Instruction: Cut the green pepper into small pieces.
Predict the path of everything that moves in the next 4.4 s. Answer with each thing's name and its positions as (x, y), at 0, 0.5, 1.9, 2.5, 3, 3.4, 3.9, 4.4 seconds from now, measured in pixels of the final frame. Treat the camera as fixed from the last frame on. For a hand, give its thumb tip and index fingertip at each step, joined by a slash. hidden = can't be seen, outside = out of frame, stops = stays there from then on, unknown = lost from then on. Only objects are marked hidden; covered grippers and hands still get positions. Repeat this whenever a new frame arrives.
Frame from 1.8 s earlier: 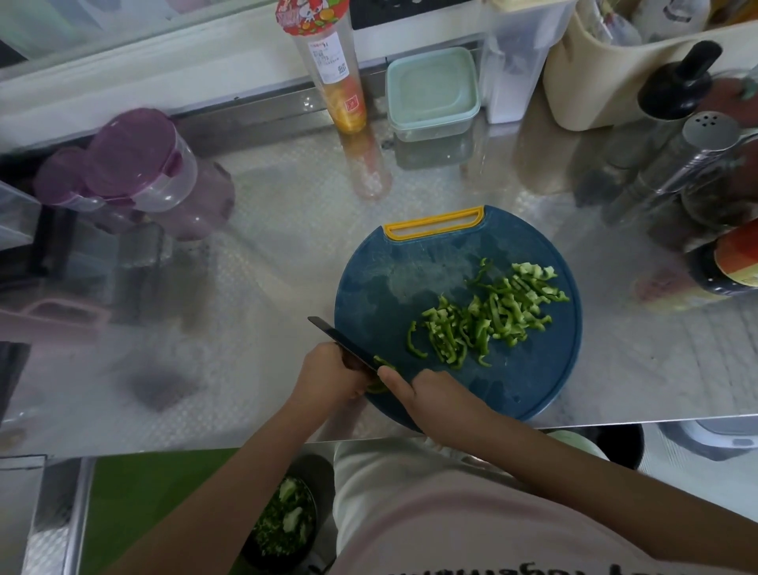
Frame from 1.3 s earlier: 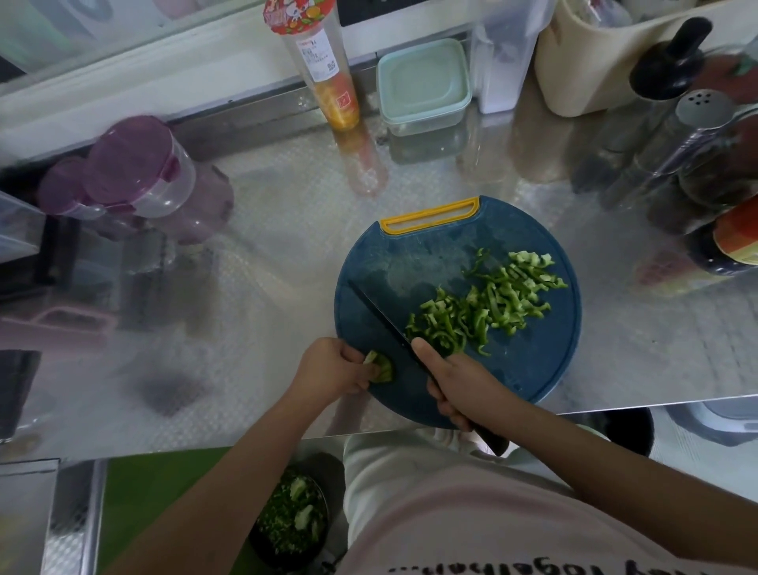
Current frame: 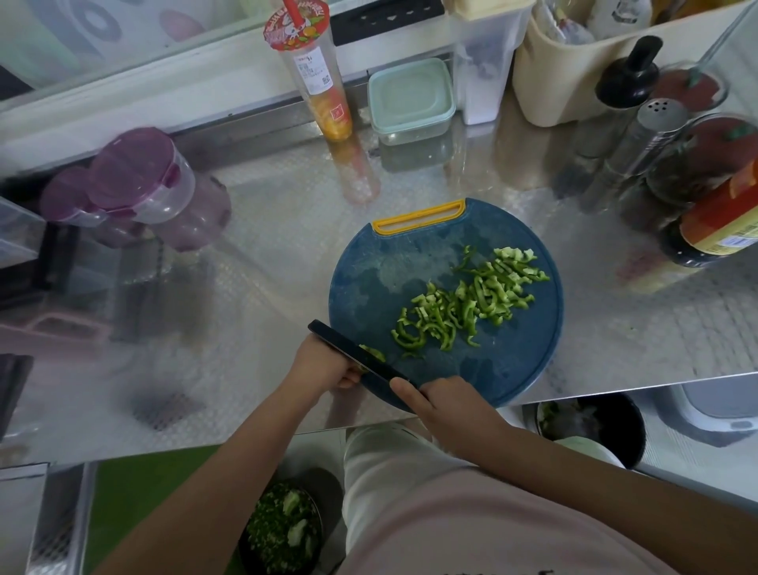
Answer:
black kitchen knife: (388, 375) (376, 363) (371, 369) (374, 369) (376, 368) (371, 362) (385, 337) (375, 368)
left hand: (354, 349)/(358, 362) (359, 358)/(357, 362) (347, 365)/(352, 362) (347, 355)/(351, 358) (352, 360)/(354, 355) (358, 364)/(356, 359) (366, 363)/(359, 358) (355, 362)/(361, 360)
right hand: (392, 379)/(430, 420) (382, 365)/(410, 405) (375, 372)/(416, 413) (377, 374)/(414, 414) (376, 373)/(411, 406) (397, 370)/(394, 351) (379, 332)/(417, 370) (377, 373)/(419, 411)

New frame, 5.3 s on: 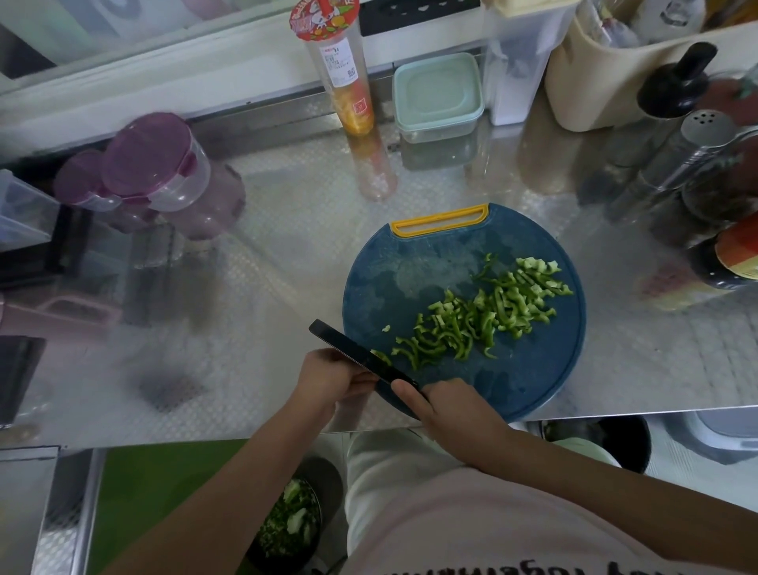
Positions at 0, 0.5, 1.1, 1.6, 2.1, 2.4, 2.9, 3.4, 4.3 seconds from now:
black kitchen knife: (392, 376) (381, 369) (396, 348) (383, 367) (381, 381) (380, 384) (380, 385) (382, 380) (374, 356)
right hand: (392, 383)/(429, 421) (396, 368)/(403, 393) (390, 325)/(412, 376) (387, 367)/(421, 421) (384, 386)/(424, 430) (383, 395)/(419, 431) (381, 394)/(420, 433) (381, 388)/(421, 426) (384, 356)/(386, 373)

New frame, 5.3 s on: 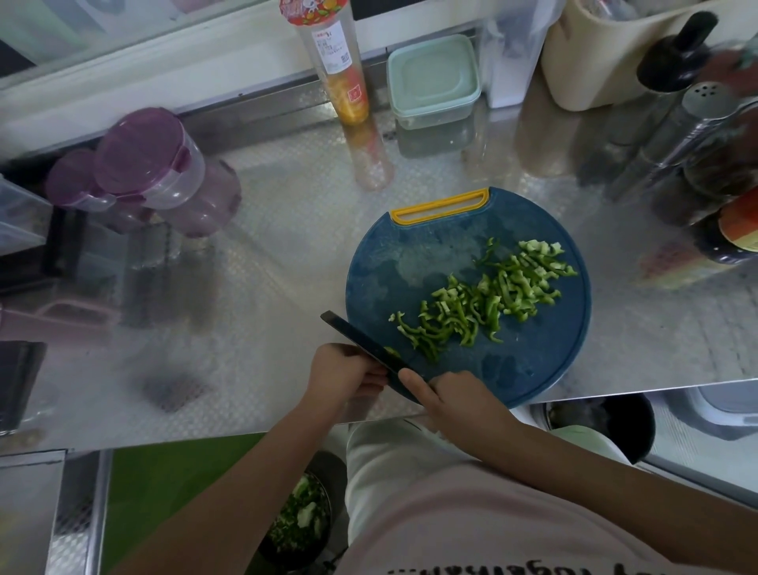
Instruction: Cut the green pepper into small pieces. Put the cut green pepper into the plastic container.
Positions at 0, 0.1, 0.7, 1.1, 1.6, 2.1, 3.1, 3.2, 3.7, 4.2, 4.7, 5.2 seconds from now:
black kitchen knife: (397, 368) (397, 367) (396, 353) (403, 359) (400, 363) (389, 358) (455, 317) (495, 319) (509, 300) (538, 293) (606, 202) (586, 188)
left hand: (377, 365)/(382, 364) (382, 361)/(384, 365) (386, 358)/(382, 365) (386, 358)/(384, 366) (383, 360)/(383, 365) (380, 360)/(384, 365) (388, 317)/(393, 309) (379, 290)/(378, 278) (484, 289)/(508, 274) (463, 246)/(467, 247) (423, 249)/(407, 241) (425, 131)/(435, 97)
right hand: (400, 371)/(437, 415) (398, 374)/(435, 416) (399, 343)/(400, 381) (405, 354)/(436, 409) (403, 355)/(437, 413) (417, 395)/(416, 342) (440, 312)/(477, 359) (457, 317)/(503, 349) (499, 305)/(531, 312) (525, 300)/(553, 303) (585, 220)/(618, 233) (582, 207)/(602, 193)

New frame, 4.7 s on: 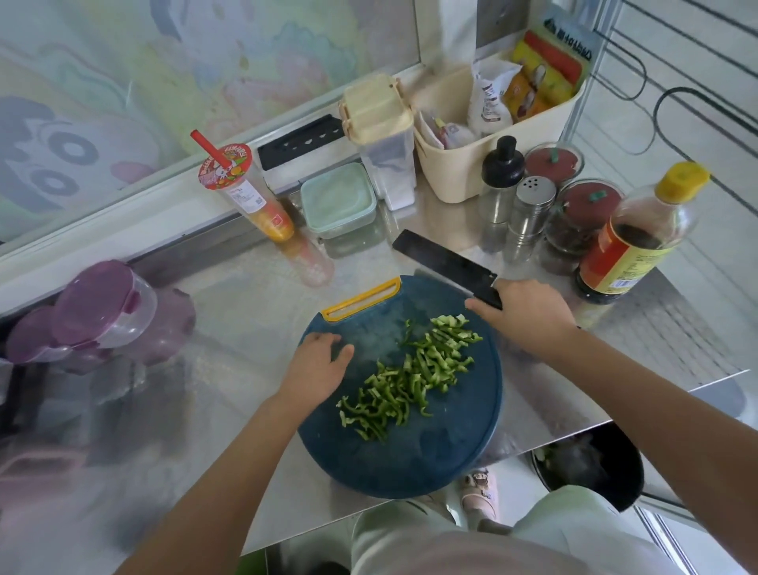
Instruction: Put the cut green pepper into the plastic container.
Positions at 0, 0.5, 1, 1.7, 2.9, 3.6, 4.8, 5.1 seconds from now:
black kitchen knife: (476, 281) (471, 266) (472, 265) (467, 277) stops
clear plastic container: (340, 206) (340, 206) (341, 204) (348, 337) (342, 376) (357, 358) (341, 355) (322, 364)
pale green container lid: (338, 197) (338, 197) (340, 195) (319, 337) (316, 384) (334, 360) (242, 397) (240, 401)
left hand: (348, 343)/(337, 336) (330, 245)/(334, 218) (337, 228)/(334, 218) (330, 388)/(328, 351) (301, 407)/(310, 381) (351, 440)/(338, 432) (225, 446)/(223, 451) (261, 405)/(298, 426)
right hand: (467, 297)/(500, 300) (473, 280)/(489, 265) (468, 278)/(484, 263) (340, 351)/(363, 277) (338, 413)/(308, 307) (341, 354)/(340, 314) (335, 344)/(321, 332) (328, 359)/(300, 345)

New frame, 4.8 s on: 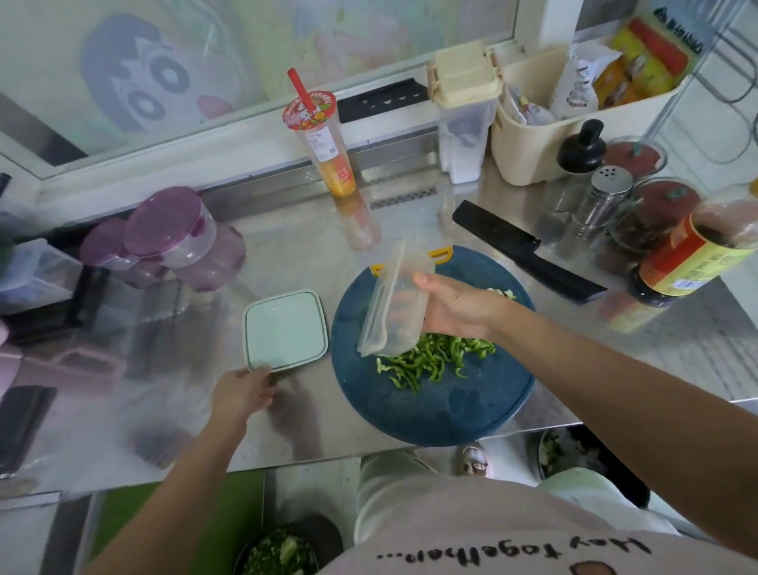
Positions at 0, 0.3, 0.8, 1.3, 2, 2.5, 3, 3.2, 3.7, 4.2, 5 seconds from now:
round blue cutting board: (434, 345) (434, 345) (434, 345) (434, 345) (434, 347) (442, 349) (447, 350) (445, 327) (466, 322) (474, 285) (382, 258)
clear plastic container: (396, 300) (385, 298) (380, 307) (364, 315) (359, 322) (362, 324) (333, 318) (294, 318) (323, 372) (403, 385) (410, 374)
pale green container lid: (285, 331) (270, 345) stops
pile of sliced green pepper: (438, 352) (438, 352) (438, 352) (438, 352) (438, 352) (453, 345) (454, 350) (451, 328) (479, 324) (496, 290) (398, 260)
left hand: (268, 368)/(263, 373) (315, 330)/(344, 357) (345, 318)/(360, 328) (329, 336)/(349, 341) (333, 348)/(348, 351) (332, 355)/(352, 359) (294, 347)/(319, 352) (253, 354)/(278, 355) (288, 409)/(307, 420) (374, 381)/(388, 424) (282, 294)/(327, 300)
right hand: (404, 278)/(378, 277) (405, 283)/(368, 277) (438, 297)/(442, 263) (521, 311)/(532, 324) (488, 299)/(497, 280) (525, 285)/(526, 310) (549, 300)/(531, 310) (557, 281)/(537, 291) (598, 270)/(572, 279) (633, 229)/(594, 246) (476, 154)/(484, 150)

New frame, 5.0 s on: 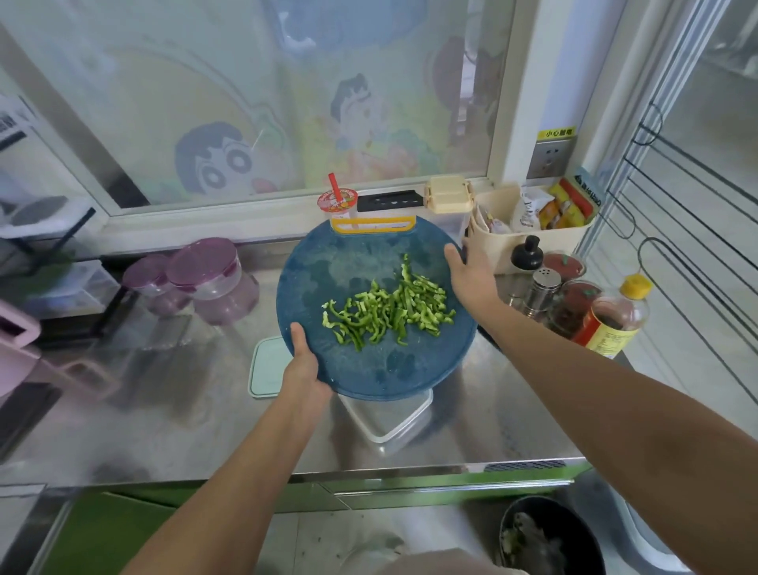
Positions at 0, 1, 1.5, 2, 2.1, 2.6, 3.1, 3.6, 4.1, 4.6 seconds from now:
round blue cutting board: (377, 307) (353, 321) (350, 320) (331, 308) (331, 308) (339, 300) (351, 304) (351, 304) (346, 296) (342, 295)
pile of sliced green pepper: (388, 308) (354, 340) (347, 351) (338, 342) (337, 342) (339, 328) (342, 330) (368, 362) (380, 395) (382, 403)
left hand: (301, 319)/(331, 330) (285, 338)/(314, 348) (285, 341)/(315, 345) (274, 330)/(295, 342) (273, 330)/(294, 341) (276, 319)/(305, 330) (301, 326)/(324, 332) (299, 325)/(327, 328) (295, 312)/(317, 321) (288, 313)/(308, 321)
right hand: (448, 244)/(455, 243) (351, 367)/(365, 325) (365, 381)/(366, 364) (377, 399)/(373, 379) (374, 398)/(370, 376) (339, 294)/(356, 263) (306, 327)/(305, 309) (342, 351)/(343, 351) (364, 378)/(364, 374) (399, 361)/(389, 355)

